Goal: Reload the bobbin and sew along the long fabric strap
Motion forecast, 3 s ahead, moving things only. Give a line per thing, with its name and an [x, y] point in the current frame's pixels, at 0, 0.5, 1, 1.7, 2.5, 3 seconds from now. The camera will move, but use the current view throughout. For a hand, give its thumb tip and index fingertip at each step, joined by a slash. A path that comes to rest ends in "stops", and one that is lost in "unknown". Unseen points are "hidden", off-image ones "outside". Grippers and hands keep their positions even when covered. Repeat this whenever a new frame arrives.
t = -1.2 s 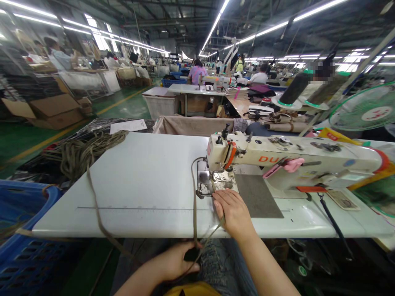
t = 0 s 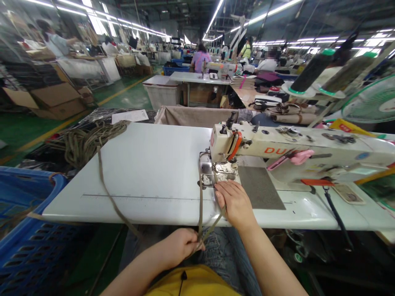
long olive fabric strap: [210, 229] [209, 227] [209, 229] [206, 234] [174, 222] [162, 198]

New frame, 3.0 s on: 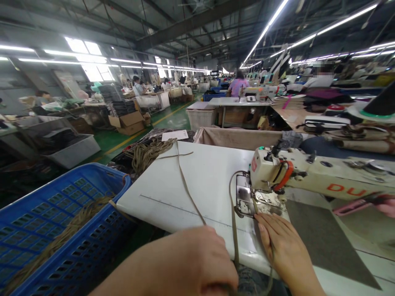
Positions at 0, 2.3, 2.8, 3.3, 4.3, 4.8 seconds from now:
long olive fabric strap: [201, 216] [186, 203] [238, 288] [198, 266] [252, 272] [249, 268]
left hand: [219, 256]/[216, 260] [92, 116]/[107, 135] unknown

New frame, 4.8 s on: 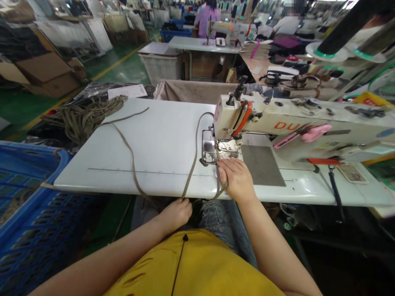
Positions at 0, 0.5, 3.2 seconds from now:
left hand: [188, 209]/[189, 213] [190, 202]/[194, 203] [205, 222]/[205, 206]

